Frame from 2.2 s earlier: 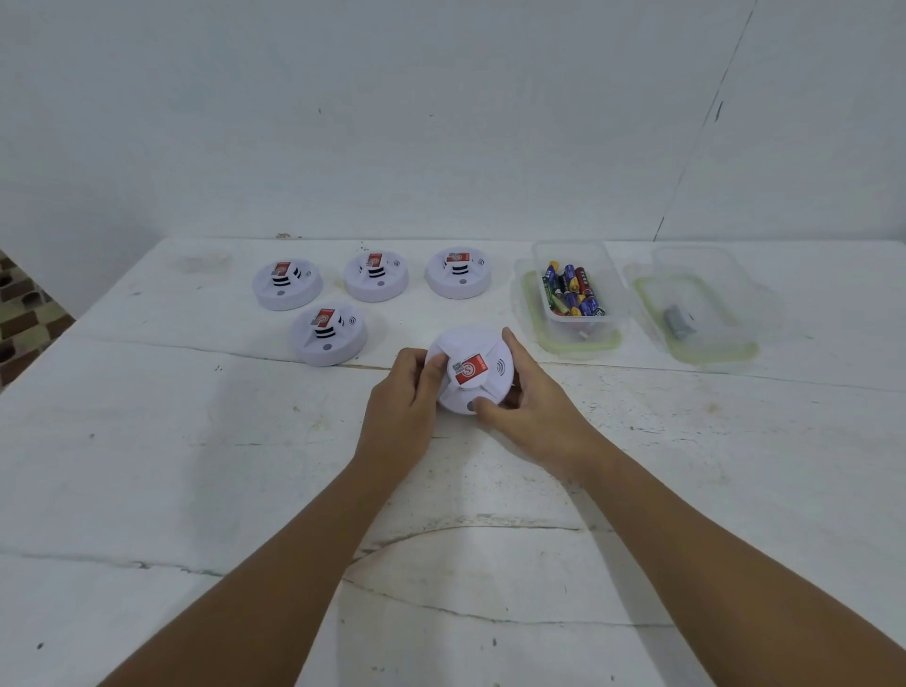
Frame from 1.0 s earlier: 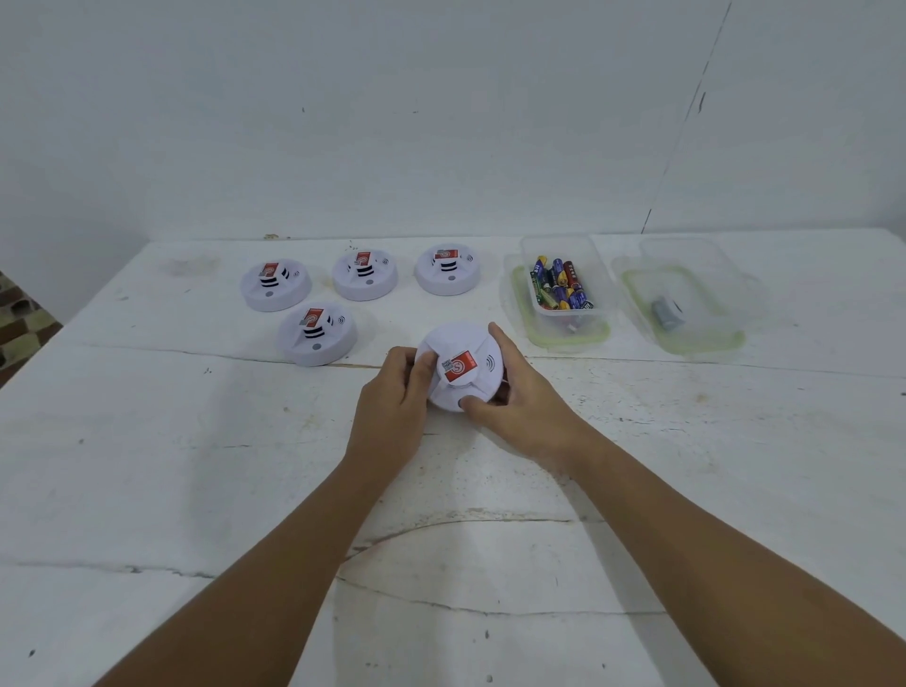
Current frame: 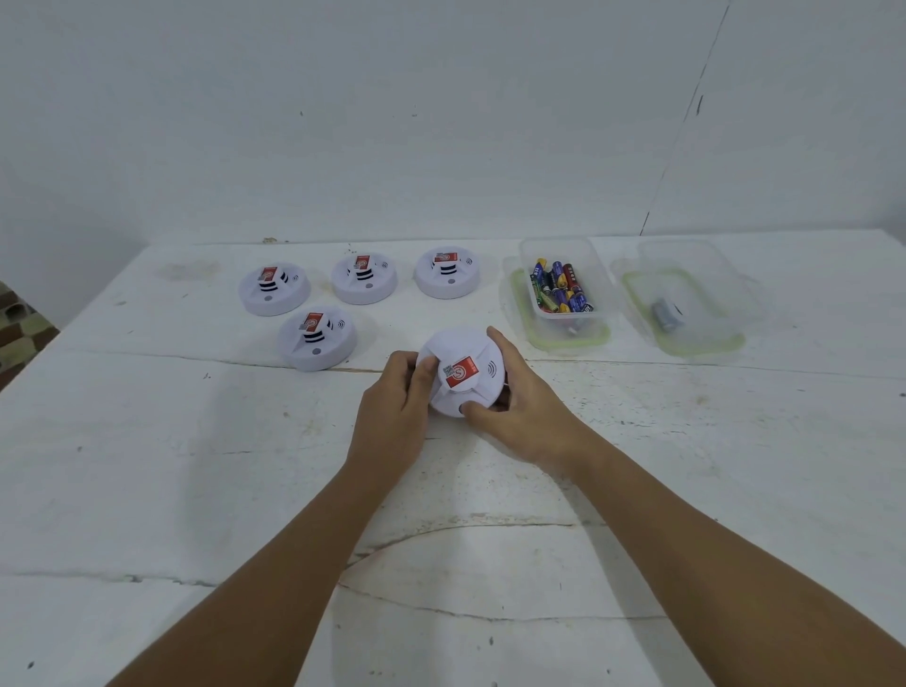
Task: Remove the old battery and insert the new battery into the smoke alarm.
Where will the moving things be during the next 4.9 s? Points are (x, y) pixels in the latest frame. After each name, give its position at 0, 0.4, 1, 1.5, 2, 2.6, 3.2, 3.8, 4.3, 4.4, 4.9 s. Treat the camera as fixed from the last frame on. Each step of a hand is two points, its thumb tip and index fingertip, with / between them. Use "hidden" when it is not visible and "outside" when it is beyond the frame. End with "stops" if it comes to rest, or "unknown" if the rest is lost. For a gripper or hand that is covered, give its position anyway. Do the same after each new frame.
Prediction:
round white smoke alarm: (462, 373) (462, 372) (463, 371) (462, 371) (463, 372) (463, 371) (463, 372) (460, 371) (450, 368) (444, 361) (426, 332)
left hand: (425, 357)/(430, 370) (426, 357)/(432, 371) (427, 357)/(431, 373) (427, 357)/(430, 373) (426, 357)/(431, 373) (426, 356)/(429, 379) (425, 356)/(430, 381) (423, 356)/(429, 370) (416, 351)/(423, 359) (411, 354)/(424, 360) (388, 328)/(386, 312)
right hand: (465, 409)/(489, 330) (461, 411)/(483, 333) (478, 387)/(470, 337) (476, 393)/(482, 337) (471, 392)/(480, 340) (463, 387)/(489, 330) (460, 386)/(482, 332) (453, 430)/(490, 327) (452, 416)/(471, 348) (444, 410)/(462, 344) (407, 361)/(443, 337)

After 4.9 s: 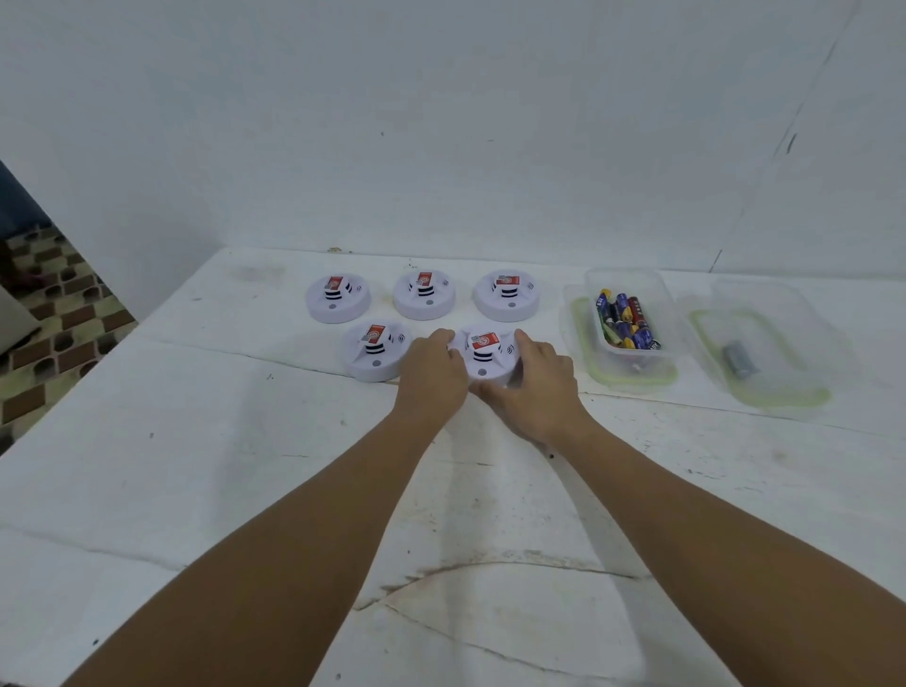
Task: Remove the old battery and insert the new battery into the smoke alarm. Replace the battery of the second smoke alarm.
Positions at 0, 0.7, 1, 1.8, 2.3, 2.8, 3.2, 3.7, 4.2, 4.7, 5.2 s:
round white smoke alarm: (377, 350) (382, 345) (371, 353) (404, 391) (439, 396) (444, 398) (501, 415) (498, 418) stops
white plastic mounting plate: hidden hidden hidden (414, 388) (465, 394) (533, 435) (610, 446) stops
pair of black batteries: hidden hidden hidden hidden hidden (461, 415) (518, 430) (521, 426) (524, 435) (525, 444) (525, 445)
left hand: (448, 347)/(446, 330) (403, 368)/(386, 330) (376, 330)/(367, 322) (379, 335)/(436, 351) (414, 341)/(466, 361) (408, 351)/(451, 360) (477, 370)/(519, 376) (480, 381)/(526, 385) (482, 385)/(524, 393) stops
right hand: (465, 382)/(501, 360) (444, 411)/(446, 400) (428, 383)/(433, 366) (403, 398)/(428, 349) (442, 415)/(473, 359) (510, 451)/(538, 407) (550, 422)/(564, 385) (515, 440)/(531, 407) (516, 449)/(533, 414) (521, 452)/(521, 421) (541, 440)/(530, 419)

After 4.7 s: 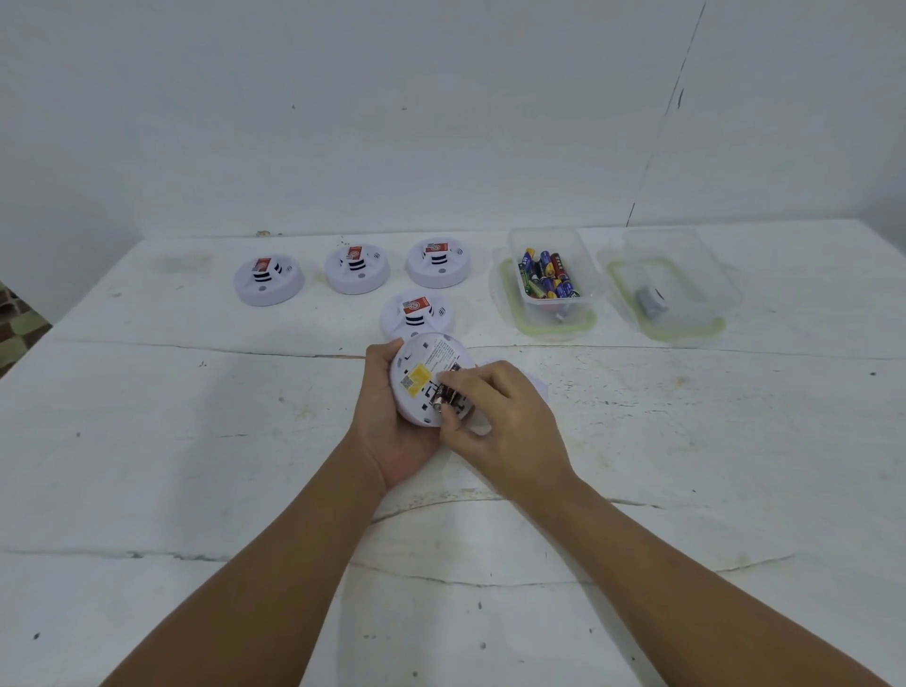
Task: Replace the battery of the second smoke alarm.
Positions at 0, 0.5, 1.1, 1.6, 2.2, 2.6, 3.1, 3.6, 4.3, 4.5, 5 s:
round white smoke alarm: (433, 380) (427, 378) (431, 376) (435, 378) (448, 376) (527, 310) (605, 282) (583, 279) (493, 279) (488, 274) (498, 279)
pair of black batteries: (453, 394) (451, 393) (462, 383) (464, 385) (507, 363) (630, 294) (682, 286) (659, 274) (671, 294) stops
left hand: (409, 346)/(454, 356) (404, 346)/(447, 354) (410, 342)/(453, 344) (413, 343)/(456, 347) (422, 335)/(466, 341) (511, 263)/(543, 274) (592, 236)/(629, 251) (572, 232)/(602, 244) (468, 239)/(502, 241) (465, 234)/(493, 239) (475, 236)/(508, 245)
right hand: (449, 401)/(449, 373) (464, 387)/(456, 370) (443, 391)/(469, 374) (443, 396)/(469, 379) (489, 361)/(489, 341) (604, 276)/(605, 277) (677, 282)/(675, 268) (675, 280)/(668, 245) (592, 263)/(580, 257) (582, 271)/(560, 269) (580, 287)/(559, 301)

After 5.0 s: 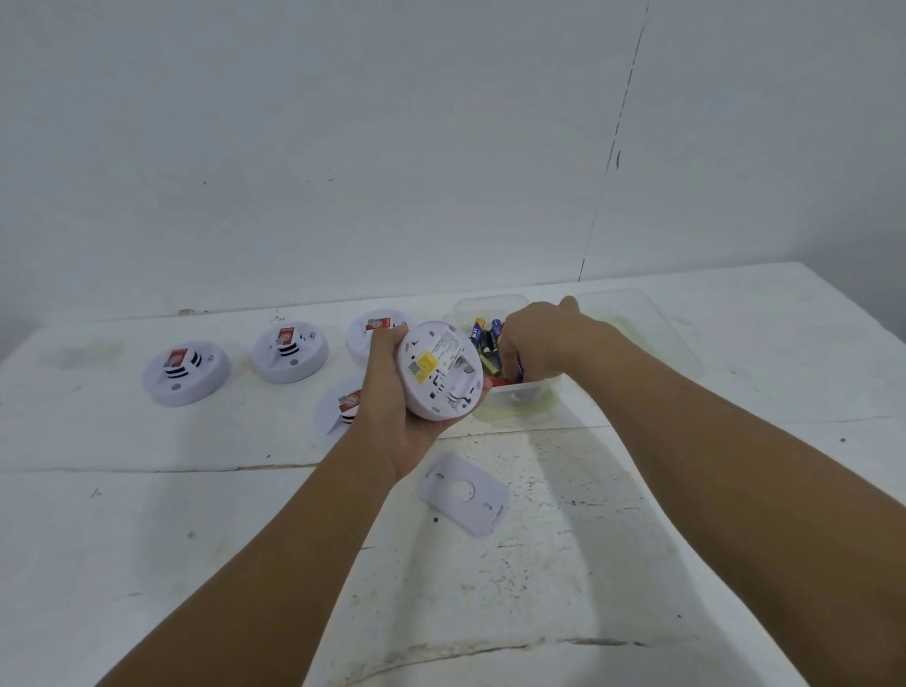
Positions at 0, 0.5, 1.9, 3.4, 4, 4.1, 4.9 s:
round white smoke alarm: (440, 371) (432, 383) (416, 460) stops
black AA battery: hidden (489, 322) (452, 453) (441, 464) (439, 459) (435, 466) (431, 470)
left hand: (411, 326)/(449, 333) (401, 339)/(442, 342) (386, 419)/(437, 419) (395, 421)/(450, 425) stops
right hand: (534, 364)/(513, 379) (488, 324)/(488, 315) (469, 444)/(468, 429) (441, 470)/(456, 446) (447, 469)/(455, 434) (444, 469)/(450, 437) (459, 465)/(451, 448)

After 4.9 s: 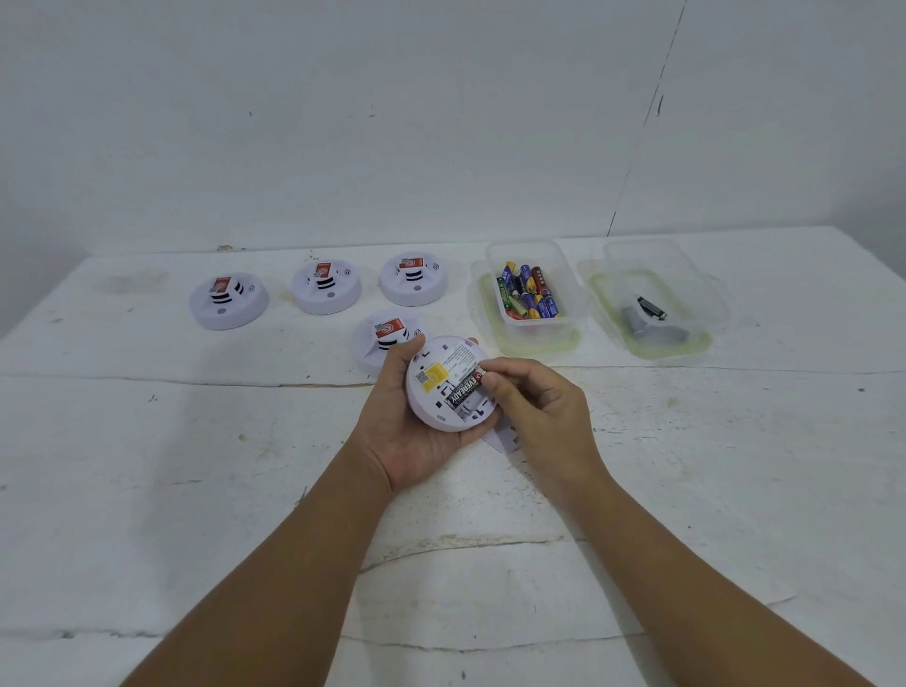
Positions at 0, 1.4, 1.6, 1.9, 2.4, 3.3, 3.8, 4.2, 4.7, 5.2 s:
round white smoke alarm: (452, 382) (453, 383) (451, 382) (451, 382) (452, 380) (449, 389) (452, 390) (441, 342) (461, 297) (463, 299)
black AA battery: (464, 388) (487, 376) (474, 391) (465, 393) (462, 392) (463, 391) (465, 393) (454, 346) (471, 304) (472, 307)
left hand: (432, 341)/(477, 349) (432, 340)/(479, 349) (430, 335)/(480, 346) (429, 342)/(479, 357) (429, 340)/(474, 349) (425, 339)/(474, 348) (427, 340)/(479, 354) (416, 292)/(459, 297) (444, 250)/(477, 258) (447, 247)/(482, 261)
right hand: (491, 384)/(484, 369) (503, 375)/(502, 364) (484, 400)/(486, 385) (472, 411)/(478, 400) (457, 404)/(464, 377) (451, 422)/(486, 371) (448, 422)/(472, 371) (490, 317)/(495, 311) (530, 286)/(521, 278) (533, 288)/(519, 277)

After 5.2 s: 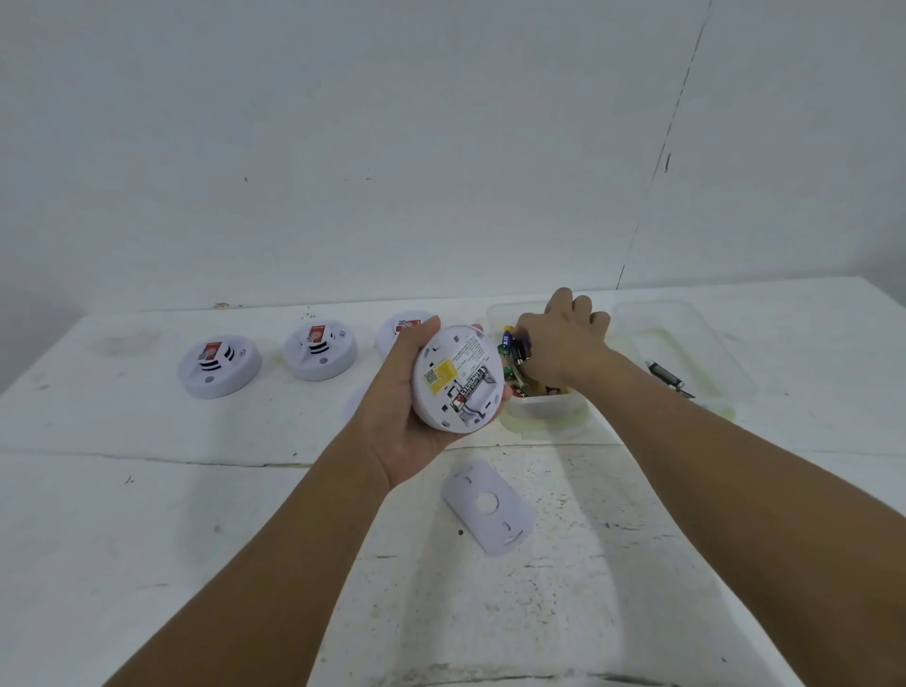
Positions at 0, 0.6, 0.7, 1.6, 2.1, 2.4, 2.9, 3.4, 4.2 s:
round white smoke alarm: (459, 378) (459, 387) (460, 386) (461, 388) (462, 389) (458, 415) (450, 478) (460, 477) (458, 477)
black AA battery: (469, 387) (471, 394) (472, 393) (473, 395) (474, 397) (473, 422) (462, 486) (473, 484) (472, 485)
black AA battery: hidden hidden hidden hidden (518, 312) (483, 359) (488, 489) (497, 486) (483, 497)
left hand: (441, 324)/(480, 336) (437, 332)/(473, 344) (438, 331)/(476, 343) (446, 335)/(485, 349) (445, 332)/(485, 347) (437, 357)/(482, 358) (429, 432)/(486, 431) (440, 432)/(493, 430) (439, 432)/(493, 436)
right hand: (537, 353)/(523, 339) (552, 351)/(515, 328) (548, 354)/(518, 340) (541, 353)/(534, 336) (511, 296)/(527, 295) (471, 340)/(501, 344) (493, 474)/(506, 464) (519, 483)/(518, 459) (513, 491)/(507, 468)

